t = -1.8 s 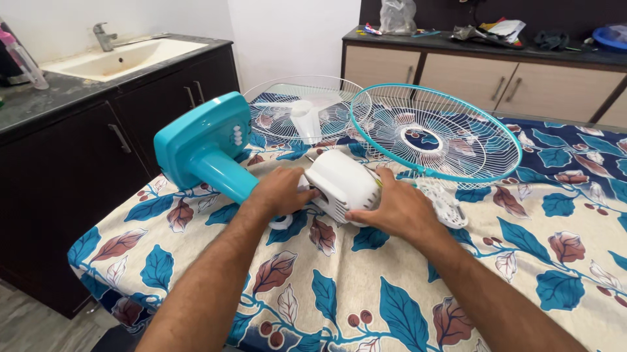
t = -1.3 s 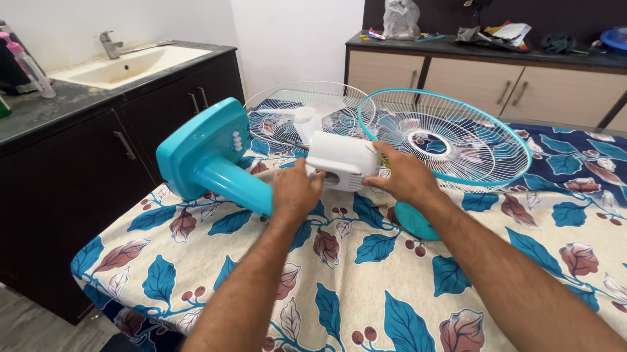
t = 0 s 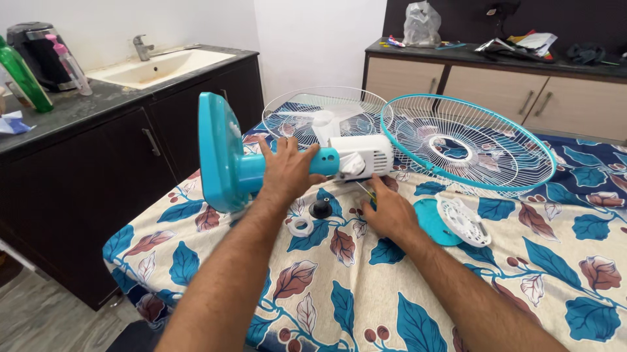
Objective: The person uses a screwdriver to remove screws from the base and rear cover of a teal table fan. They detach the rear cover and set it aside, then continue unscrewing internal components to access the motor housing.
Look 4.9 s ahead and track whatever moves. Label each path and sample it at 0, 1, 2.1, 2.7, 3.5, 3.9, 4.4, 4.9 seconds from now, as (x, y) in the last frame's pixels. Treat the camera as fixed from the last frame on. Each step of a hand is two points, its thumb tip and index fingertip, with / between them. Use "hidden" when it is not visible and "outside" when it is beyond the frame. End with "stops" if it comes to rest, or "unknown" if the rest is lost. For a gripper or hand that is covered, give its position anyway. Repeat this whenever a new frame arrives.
teal fan base with stand: (235, 161) (257, 155) (306, 177) (333, 180) (332, 184) (323, 192) (347, 171) (360, 184)
white fan motor housing: (361, 156) (357, 162) (357, 137) stops
yellow screwdriver: (371, 196) (362, 201) (392, 154) (396, 213) (396, 213) (394, 194) (410, 191) (423, 196)
left hand: (325, 184)/(317, 149) (243, 165)/(202, 142) (303, 163)/(272, 141) (321, 202)/(325, 152) (374, 161)/(362, 123) (359, 177)/(337, 153) (386, 160)/(369, 140) (374, 178)/(385, 147)
right hand: (364, 204)/(373, 177) (347, 195)/(360, 200) (378, 141)/(376, 157) (389, 133)/(381, 153) (402, 142)/(389, 144) (390, 197)/(380, 194) (398, 199)/(397, 186) (406, 199)/(403, 189)

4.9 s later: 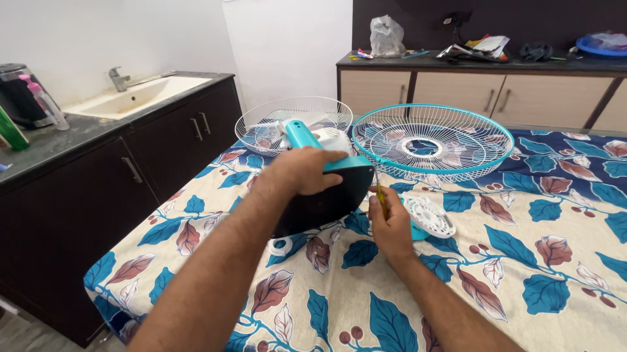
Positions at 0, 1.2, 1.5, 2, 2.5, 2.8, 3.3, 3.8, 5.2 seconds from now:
yellow screwdriver: (380, 196) (289, 225) (296, 221) (289, 235) (285, 237) (286, 237) (284, 243) (281, 236) (282, 236)
left hand: (339, 184)/(348, 155) (293, 207)/(276, 183) (297, 204)/(279, 179) (293, 211)/(270, 187) (296, 211)/(276, 193) stops
right hand: (372, 200)/(370, 192) (302, 223)/(303, 221) (309, 220)/(310, 216) (309, 231)/(309, 229) (306, 233)/(306, 232) (308, 233)/(306, 234) (311, 229)/(296, 247) (297, 238)/(313, 247) (294, 223)/(314, 228)

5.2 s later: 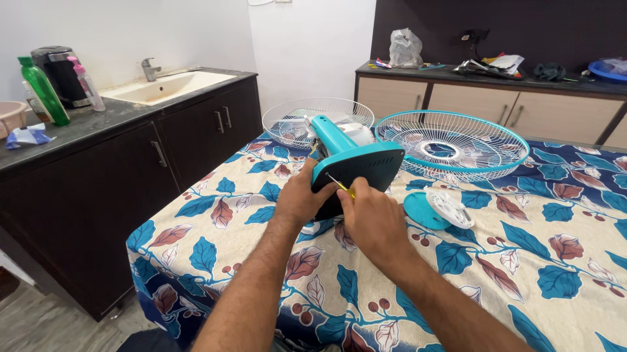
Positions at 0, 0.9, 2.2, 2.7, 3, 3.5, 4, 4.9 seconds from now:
yellow screwdriver: (345, 190) (342, 185) (358, 187) (334, 174) (334, 177) (336, 173) (325, 176) (321, 174)
left hand: (337, 186)/(319, 168) (339, 185)/(320, 168) (337, 183)/(318, 169) (327, 183)/(317, 167) (325, 184)/(316, 169) (329, 183)/(318, 163) (321, 186)/(311, 163) (320, 182)/(310, 166)
right hand: (341, 191)/(357, 199) (348, 184)/(356, 202) (334, 184)/(346, 194) (325, 174)/(331, 182) (323, 177)/(330, 178) (327, 170)/(333, 176) (318, 176)/(327, 171) (316, 175)/(321, 168)

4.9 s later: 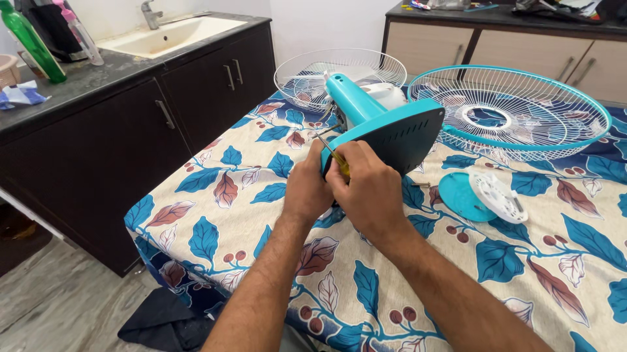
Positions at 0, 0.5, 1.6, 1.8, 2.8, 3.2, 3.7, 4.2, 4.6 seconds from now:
teal fan base with stand: (384, 135) (377, 142) (380, 149) (380, 146) (375, 143) (375, 144) (370, 141) (358, 136) (359, 138)
yellow screwdriver: (339, 161) (388, 166) (357, 207) (361, 213) (355, 216) (357, 215) (352, 205) (358, 210) (352, 213)
left hand: (337, 166)/(325, 146) (353, 166)/(330, 148) (341, 188)/(323, 179) (341, 187)/(324, 178) (338, 182)/(324, 179) (338, 182)/(324, 182) (337, 182)/(322, 180) (329, 177)/(319, 177) (331, 177)/(320, 176)
right hand: (333, 162)/(339, 153) (386, 175)/(394, 167) (361, 220)/(360, 216) (361, 219)/(358, 216) (358, 222)/(362, 221) (361, 222)/(363, 218) (355, 207)/(357, 224) (350, 209)/(361, 221) (348, 217)/(362, 217)

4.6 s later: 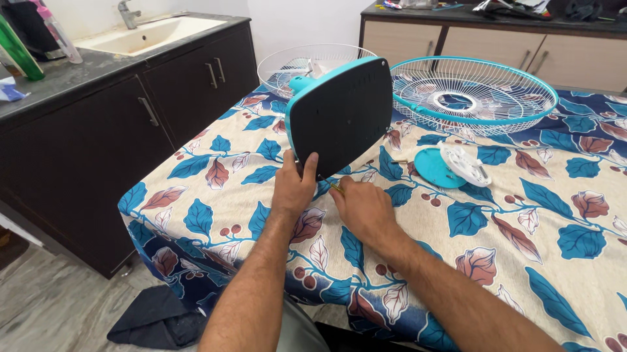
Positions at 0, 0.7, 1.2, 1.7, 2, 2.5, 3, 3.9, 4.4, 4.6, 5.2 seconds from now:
yellow screwdriver: (336, 187) (336, 183) (334, 187) (343, 185) (333, 187) (329, 185) (338, 188) (333, 174) (324, 180) stops
right hand: (333, 190)/(346, 191) (338, 183)/(345, 197) (341, 186)/(346, 198) (337, 187)/(345, 187) (339, 182)/(342, 197) (334, 187)/(338, 186) (333, 191)/(345, 192) (325, 183)/(336, 179) (320, 182)/(325, 177) stops

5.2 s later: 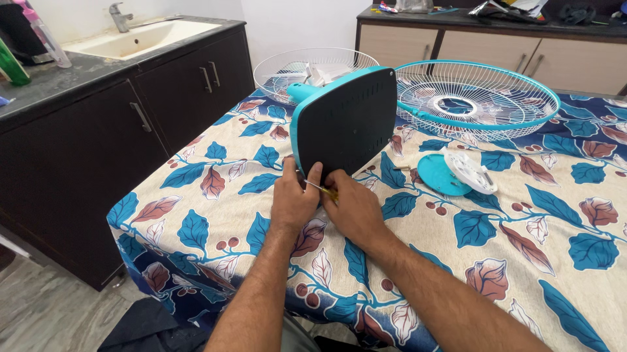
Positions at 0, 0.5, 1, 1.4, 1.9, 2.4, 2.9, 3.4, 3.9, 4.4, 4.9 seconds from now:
teal fan base with stand: (344, 122) (346, 127) (353, 133) (367, 127) (362, 135) (361, 134) (359, 138) (358, 137) stops
yellow screwdriver: (328, 193) (327, 199) (429, 150) (435, 129) (420, 111) (413, 115) (411, 117) (413, 115) (411, 116) (412, 109) (416, 110)
left hand: (319, 167)/(305, 166) (320, 168)/(304, 169) (327, 168)/(305, 166) (369, 94)/(357, 78) (389, 113)/(399, 92) (387, 109)/(398, 92) (383, 112)/(398, 93) stops
right hand: (323, 194)/(331, 184) (320, 201)/(329, 190) (435, 162)/(435, 149) (427, 133)/(425, 135) (425, 114)/(421, 126) (420, 118)/(416, 125) (420, 122)/(416, 128) (422, 118)/(418, 126) (418, 118)/(412, 133) (413, 117)/(424, 123) (411, 116)/(429, 122)

